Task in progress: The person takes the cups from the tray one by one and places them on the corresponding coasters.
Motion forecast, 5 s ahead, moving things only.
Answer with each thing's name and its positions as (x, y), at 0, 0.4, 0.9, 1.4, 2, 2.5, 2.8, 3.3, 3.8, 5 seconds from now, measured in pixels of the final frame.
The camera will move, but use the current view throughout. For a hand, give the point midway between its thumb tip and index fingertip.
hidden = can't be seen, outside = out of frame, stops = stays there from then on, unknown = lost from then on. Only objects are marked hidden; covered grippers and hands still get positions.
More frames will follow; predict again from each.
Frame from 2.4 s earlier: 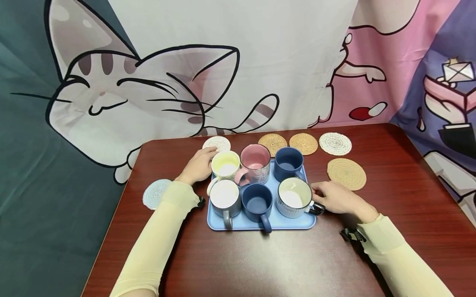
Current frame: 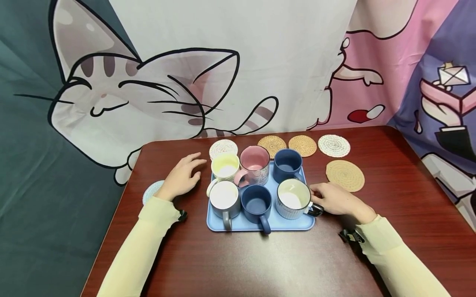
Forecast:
light blue woven coaster: (158, 195) (158, 195) (161, 194) (160, 195) (163, 192) (174, 183) (179, 176) (187, 164) (192, 156) (193, 155)
left hand: (201, 167) (186, 180) (168, 192) (161, 201) (163, 198) (174, 188) (179, 181) (188, 168) (194, 160) (195, 158)

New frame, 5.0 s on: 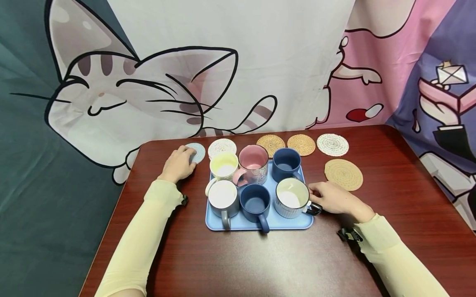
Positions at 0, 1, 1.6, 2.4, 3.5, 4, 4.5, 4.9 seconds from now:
left hand: (193, 157) (194, 178) (204, 207) (228, 228) (219, 223) (214, 223) (207, 221) (197, 220)

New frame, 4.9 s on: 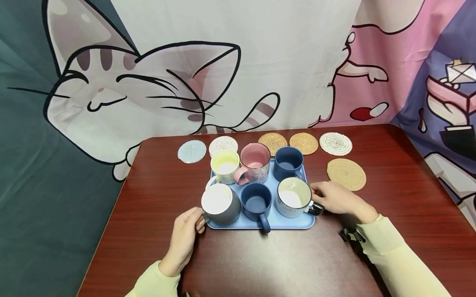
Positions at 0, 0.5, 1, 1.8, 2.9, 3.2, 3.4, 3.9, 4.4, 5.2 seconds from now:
gray mug with white interior: (221, 204) (197, 183) (185, 150) (188, 140) stops
left hand: (197, 219) (167, 197) (159, 164) (172, 148) (170, 148) (168, 148) (169, 151) (189, 166) (202, 179) (213, 186)

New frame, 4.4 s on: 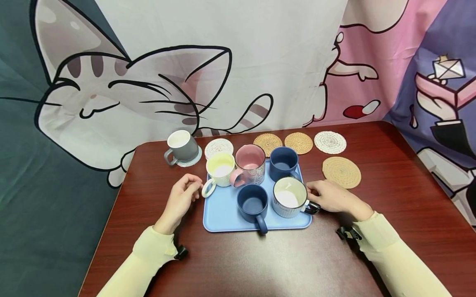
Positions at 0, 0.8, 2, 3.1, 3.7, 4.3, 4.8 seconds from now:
pale yellow mug: (221, 169) (221, 169) (220, 169) (215, 144) stops
left hand: (198, 183) (209, 189) (201, 186) (200, 159) stops

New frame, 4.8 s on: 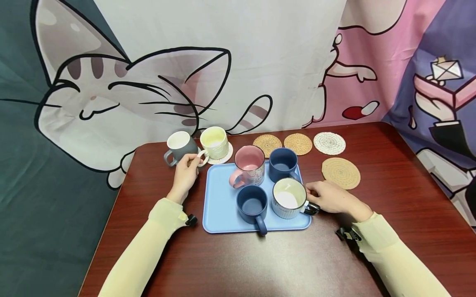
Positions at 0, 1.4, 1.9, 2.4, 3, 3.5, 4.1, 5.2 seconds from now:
white mug with black handle: (289, 199) (289, 199) (289, 199) (289, 199) (290, 198) (289, 198) (292, 201) (335, 184)
left hand: (198, 157) (205, 187) (205, 192) stops
right hand: (310, 198) (310, 198) (310, 198) (309, 196) (312, 210) (314, 214) (319, 217) (365, 202)

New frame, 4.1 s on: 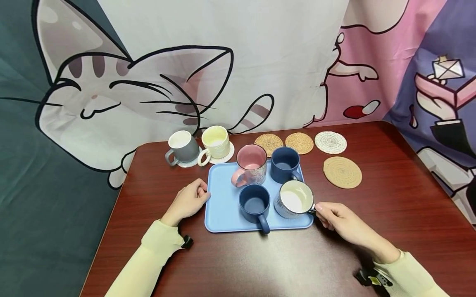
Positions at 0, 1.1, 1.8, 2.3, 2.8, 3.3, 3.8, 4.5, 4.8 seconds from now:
white mug with black handle: (295, 200) (337, 182) (344, 145) (340, 132) stops
right hand: (321, 216) (367, 200) (367, 159) (357, 141) (354, 139) (353, 140) (354, 139) (362, 142) (344, 152)

